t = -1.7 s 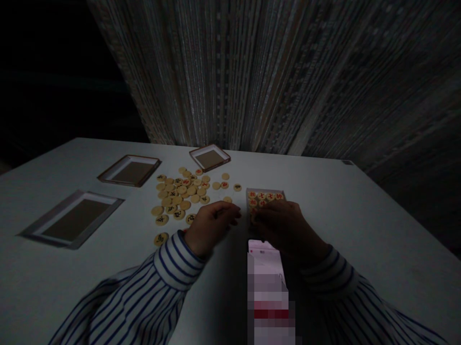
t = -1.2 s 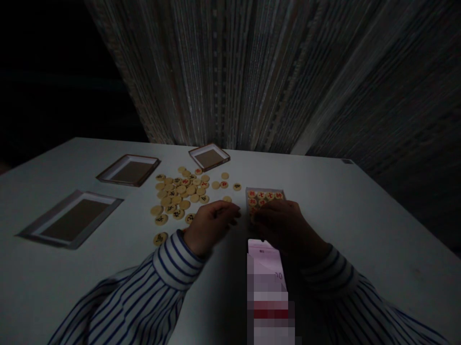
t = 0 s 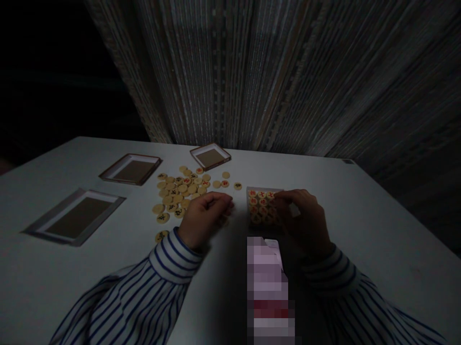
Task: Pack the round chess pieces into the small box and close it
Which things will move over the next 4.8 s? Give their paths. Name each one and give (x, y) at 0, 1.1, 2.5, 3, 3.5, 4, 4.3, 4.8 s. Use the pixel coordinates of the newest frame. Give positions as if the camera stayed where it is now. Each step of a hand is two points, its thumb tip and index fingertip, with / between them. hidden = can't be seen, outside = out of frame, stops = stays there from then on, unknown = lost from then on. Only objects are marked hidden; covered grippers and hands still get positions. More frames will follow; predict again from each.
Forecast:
left hand: (233, 198)/(232, 202) (186, 164)/(186, 166) (207, 203)/(209, 195) (211, 198)/(213, 189) (217, 197)/(216, 187) (222, 198)/(223, 186) (225, 199)/(225, 186) (227, 197)/(226, 189)
right hand: (280, 201)/(275, 200) (285, 192)/(281, 184) (237, 187)/(232, 183) (238, 188)/(233, 183) (239, 188)/(233, 184) (240, 188)/(235, 184) (244, 185)/(238, 182) (245, 184)/(240, 180)

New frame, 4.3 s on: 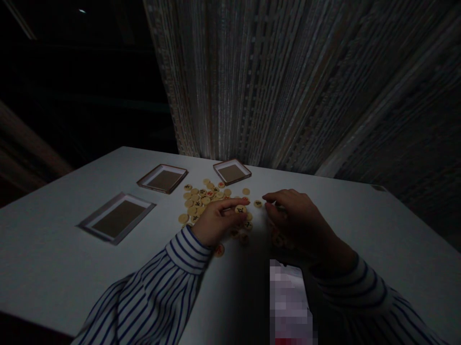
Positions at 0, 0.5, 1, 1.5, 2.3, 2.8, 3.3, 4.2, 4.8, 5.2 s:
round wooden chess piece with black character: (241, 210) (242, 211) (246, 211) (247, 212) (249, 214) (251, 213) (253, 214) (277, 216) hidden hidden
right hand: (268, 206)/(262, 201) (270, 204)/(263, 200) (261, 213)/(255, 208) (258, 218)/(254, 216) (257, 218)/(251, 213) (255, 219)/(251, 207) (255, 222)/(251, 211) (282, 220)/(277, 215) (284, 228)/(279, 224) (283, 227)/(279, 227)

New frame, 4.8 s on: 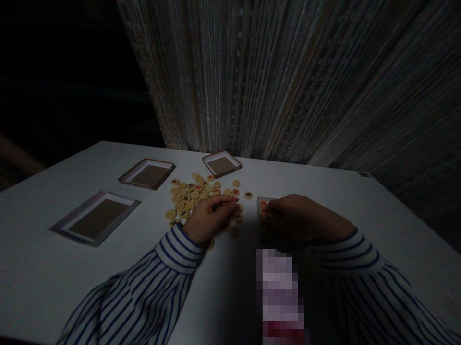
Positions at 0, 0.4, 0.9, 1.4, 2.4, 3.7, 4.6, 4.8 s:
right hand: (274, 218)/(269, 215) (273, 218)/(270, 217) (271, 217)/(271, 220) (271, 217)/(270, 220) (271, 219)/(266, 221) (278, 216)/(270, 217) (270, 235)/(265, 230) (270, 236)/(265, 231)

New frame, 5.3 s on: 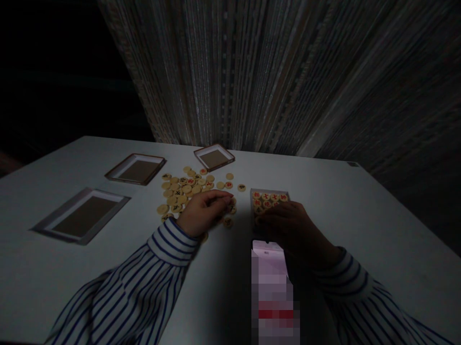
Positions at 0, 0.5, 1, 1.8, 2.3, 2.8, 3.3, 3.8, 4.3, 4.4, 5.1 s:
left hand: (233, 200)/(233, 198) (235, 200)/(233, 198) (235, 199)/(233, 198) (235, 200)/(232, 198) (229, 190)/(225, 194) (211, 180)/(211, 186) (202, 174)/(203, 185) (200, 172)/(202, 185) (200, 172)/(203, 181) (200, 173)/(202, 180) (193, 170)/(197, 179)
right hand: (263, 226)/(258, 222) (262, 226)/(258, 223) (271, 223)/(268, 221) (272, 225)/(268, 222) (281, 211)/(277, 215) (284, 210)/(280, 213) (285, 208)/(280, 210) (287, 208)/(281, 203) (291, 205)/(284, 196) (292, 204)/(286, 195) (296, 203)/(288, 194)

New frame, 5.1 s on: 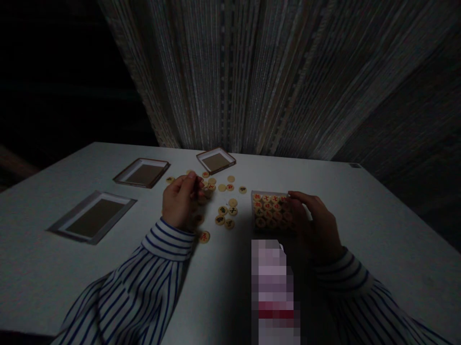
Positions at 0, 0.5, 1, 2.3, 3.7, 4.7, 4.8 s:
left hand: (195, 173)/(199, 181) (190, 171)/(196, 181) (214, 172)/(215, 181) (206, 201)/(208, 201) (231, 225)/(233, 218) (232, 213)/(230, 206) (233, 212)/(229, 204)
right hand: (294, 204)/(286, 195) (294, 205)/(285, 197) (299, 203)/(291, 195) (263, 214)/(258, 208) (256, 223)/(250, 218) stops

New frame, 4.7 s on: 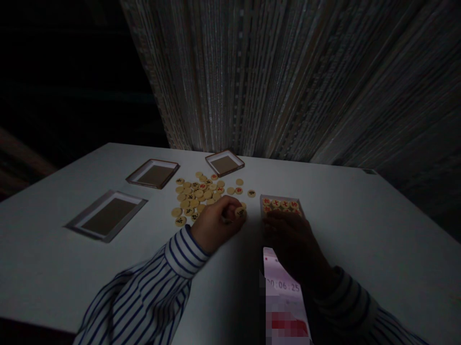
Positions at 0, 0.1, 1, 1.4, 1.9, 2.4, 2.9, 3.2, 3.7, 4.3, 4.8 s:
handful of round wooden chess pieces: (238, 211) (239, 211) (237, 210) (239, 210) (243, 212) (257, 212) (272, 204) (276, 206) (276, 217) stops
left hand: (243, 218)/(241, 210) (244, 217)/(240, 209) (246, 218)/(239, 209) (248, 215)/(242, 211) (250, 211)/(245, 211) (265, 209)/(262, 206) (278, 199)/(276, 194) (280, 203)/(275, 200) (281, 213)/(276, 211) (274, 210)/(273, 210) (265, 214)/(270, 212)
right hand: (269, 230)/(261, 223) (268, 231)/(261, 224) (289, 218)/(283, 216) (291, 219)/(285, 214) (298, 217)/(289, 215) (303, 216)/(294, 213) (305, 214)/(295, 212) (304, 214)/(296, 211) (283, 223)/(276, 213) (290, 219)/(285, 210) (290, 216)/(289, 207)

